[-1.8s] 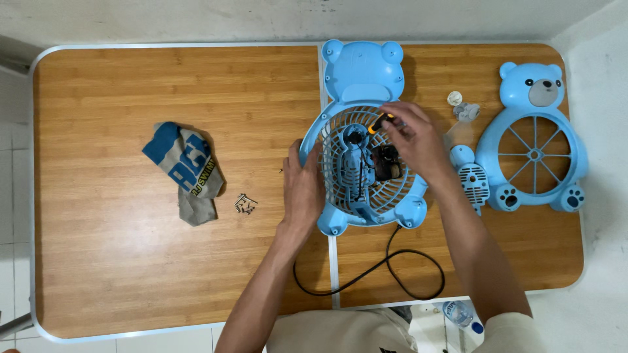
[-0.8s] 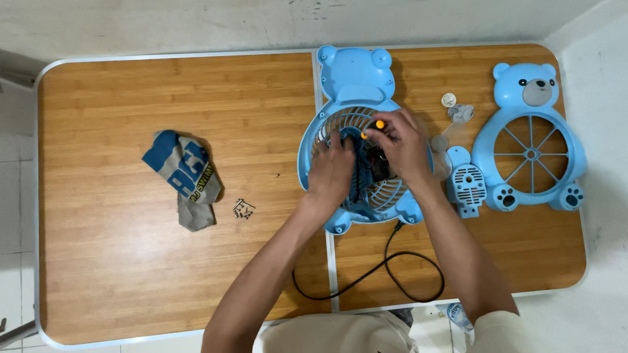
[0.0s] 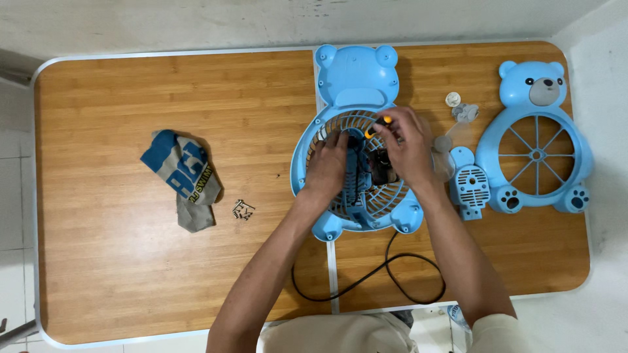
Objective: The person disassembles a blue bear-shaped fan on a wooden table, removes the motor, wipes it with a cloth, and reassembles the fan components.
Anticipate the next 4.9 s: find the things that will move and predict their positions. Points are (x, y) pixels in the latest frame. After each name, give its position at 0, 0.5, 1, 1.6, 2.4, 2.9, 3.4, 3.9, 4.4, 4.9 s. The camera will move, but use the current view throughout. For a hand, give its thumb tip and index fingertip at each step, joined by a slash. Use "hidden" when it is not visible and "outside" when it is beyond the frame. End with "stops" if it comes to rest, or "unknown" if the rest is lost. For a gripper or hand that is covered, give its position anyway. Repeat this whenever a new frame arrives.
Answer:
orange and black screwdriver: (374, 129) (370, 127) (378, 129) (365, 137) hidden hidden (391, 125) (443, 128) (451, 128) (380, 133)
left hand: (334, 166)/(344, 134) (334, 166)/(342, 132) (333, 162)/(340, 132) (329, 155)/(337, 113) (333, 161)/(346, 138) (336, 164)/(345, 145) (336, 162)/(346, 140) (334, 164)/(349, 131) (333, 168)/(353, 133) (336, 170)/(348, 133)
right hand: (375, 127)/(381, 114) (373, 130)/(377, 112) (381, 123)/(385, 111) (362, 143)/(362, 137) (367, 150)/(367, 146) (367, 143)/(367, 140) (379, 134)/(381, 128) (418, 126)/(428, 117) (434, 123)/(433, 111) (375, 140)/(374, 132)

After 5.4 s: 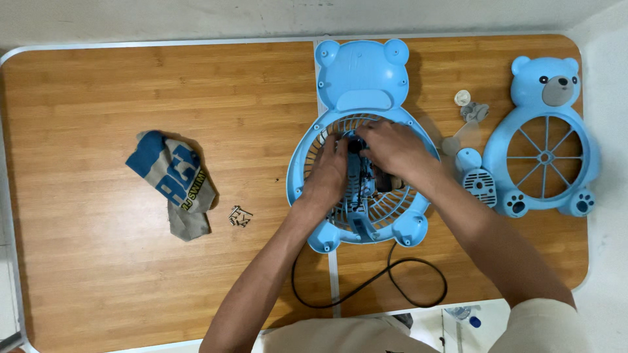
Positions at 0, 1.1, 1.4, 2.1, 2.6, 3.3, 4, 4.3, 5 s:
orange and black screwdriver: hidden (367, 139) (368, 140) (367, 163) (382, 174) hidden hidden hidden (389, 142)
small black rotary switch: (353, 145) (359, 142) (359, 144) (363, 160) hidden hidden hidden hidden (340, 174)
left hand: (334, 172)/(346, 140) (343, 166)/(341, 129) (340, 164)/(337, 123) (351, 171)/(356, 153) (343, 191)/(358, 173) (324, 191)/(335, 175) (325, 189)/(327, 178) (320, 188)/(323, 174) (315, 183)/(324, 164)
right hand: (363, 155)/(361, 136) (360, 152)/(363, 140) (361, 154)/(365, 140) (361, 177)/(364, 154) (368, 189)/(374, 164) (364, 157)/(360, 150) (373, 149)/(373, 151) (375, 151)/(371, 147) (383, 145)/(386, 128)

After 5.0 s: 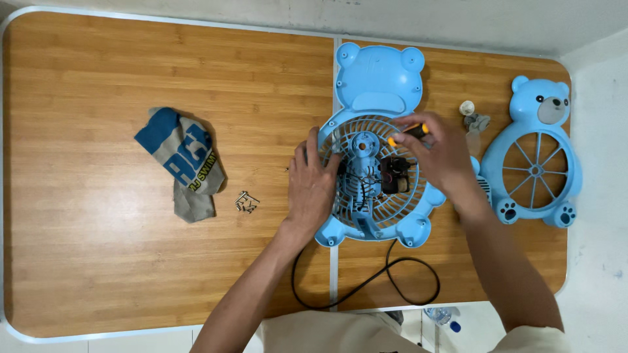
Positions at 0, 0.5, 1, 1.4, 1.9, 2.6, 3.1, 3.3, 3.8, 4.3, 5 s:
blue bear-shaped rear fan housing: (376, 157) (377, 157) (376, 157) (377, 158) (379, 158) (383, 164) (388, 178) (387, 170) stops
orange and black screwdriver: (402, 136) (386, 147) (387, 140) (391, 138) (418, 134) (412, 173) (403, 193) (396, 196) (398, 207) (382, 207) (381, 202)
small screw: hidden hidden hidden hidden (379, 133) (371, 171) (369, 188) (364, 191) (366, 201) (357, 216) (251, 204)
left hand: (325, 171)/(335, 153) (325, 172)/(335, 155) (328, 172)/(335, 154) (326, 172)/(336, 155) (341, 165)/(343, 154) (354, 172)/(355, 162) (347, 186)/(351, 175) (347, 198)/(354, 185) (360, 211)/(373, 196) (349, 213)/(353, 205) (250, 209)/(248, 201)
right hand: (397, 138)/(401, 122) (379, 153)/(384, 142) (380, 146)/(386, 135) (384, 138)/(389, 131) (446, 126)/(441, 122) (453, 170)/(439, 162) (437, 189)/(425, 183) (429, 194)/(417, 189) (431, 205)/(420, 201) (412, 203)/(402, 199) (410, 198)/(401, 195)

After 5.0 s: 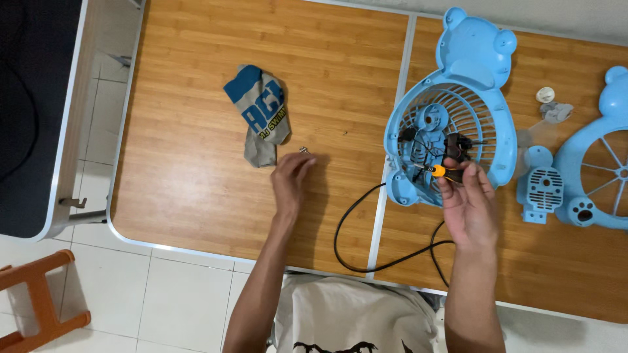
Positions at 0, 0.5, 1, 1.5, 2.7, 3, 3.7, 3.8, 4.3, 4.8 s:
orange and black screwdriver: (441, 172) (442, 172) (445, 171) (451, 172) (514, 217) (505, 196) (500, 189) (502, 184) (504, 200) (504, 200)
black power cord: (430, 247) (430, 247) (430, 247) (430, 247) (430, 247) (430, 247) (430, 247) (430, 247) (439, 246) (470, 247)
small screw: (345, 132) (338, 132) (311, 112) stops
small screw: (314, 158) (336, 130) (309, 110) stops
left hand: (312, 164)/(312, 156) (335, 139)/(337, 130) (309, 116)/(311, 108) (312, 117)/(310, 107) (374, 136)/(367, 119) stops
right hand: (474, 169)/(464, 166) (475, 170)/(466, 168) (478, 169)/(470, 168) (482, 172)/(474, 169) (539, 194)/(538, 187) (493, 190)/(502, 184) (488, 185)/(500, 174) (500, 186)/(507, 178) (453, 211)/(472, 212) (476, 195)/(498, 182)

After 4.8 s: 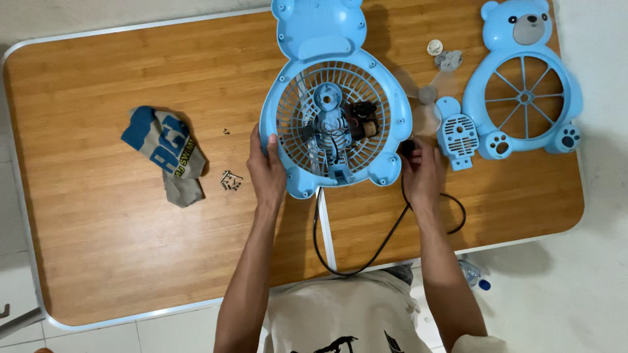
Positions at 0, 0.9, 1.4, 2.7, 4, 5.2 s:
blue bear-shaped rear fan housing: (334, 102) (322, 107) stops
black fan motor: (362, 120) (355, 120) (354, 117) (345, 110) (334, 119) (368, 110)
black power cord: (404, 212) (378, 221) stops
right hand: (400, 159)/(414, 140) (341, 138)/(368, 124) (337, 133)/(367, 107) (340, 129)/(354, 107) (333, 137)/(347, 127) (386, 123)/(373, 124)

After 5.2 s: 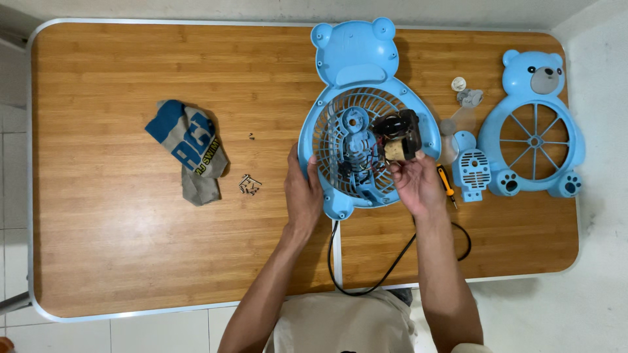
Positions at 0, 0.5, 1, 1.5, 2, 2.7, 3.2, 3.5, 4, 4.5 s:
black fan motor: (397, 135) (406, 156) (396, 169) (383, 172) (376, 163) (383, 151) (374, 140) (360, 151) stops
left hand: (312, 157)/(299, 141) (319, 158)/(295, 139) (386, 193)/(349, 140) (391, 198)/(369, 146) (379, 180)/(363, 139) (379, 163)/(371, 126) (345, 160)/(345, 134) (335, 172)/(338, 158) (337, 172)/(340, 170) (337, 173)/(343, 167)
right hand: (419, 151)/(404, 150) (427, 176)/(407, 159) (410, 191)/(390, 158) (400, 193)/(390, 163) (388, 191)/(387, 158) (391, 180)/(392, 151) (385, 150)/(385, 143) (365, 159)/(381, 154) stops

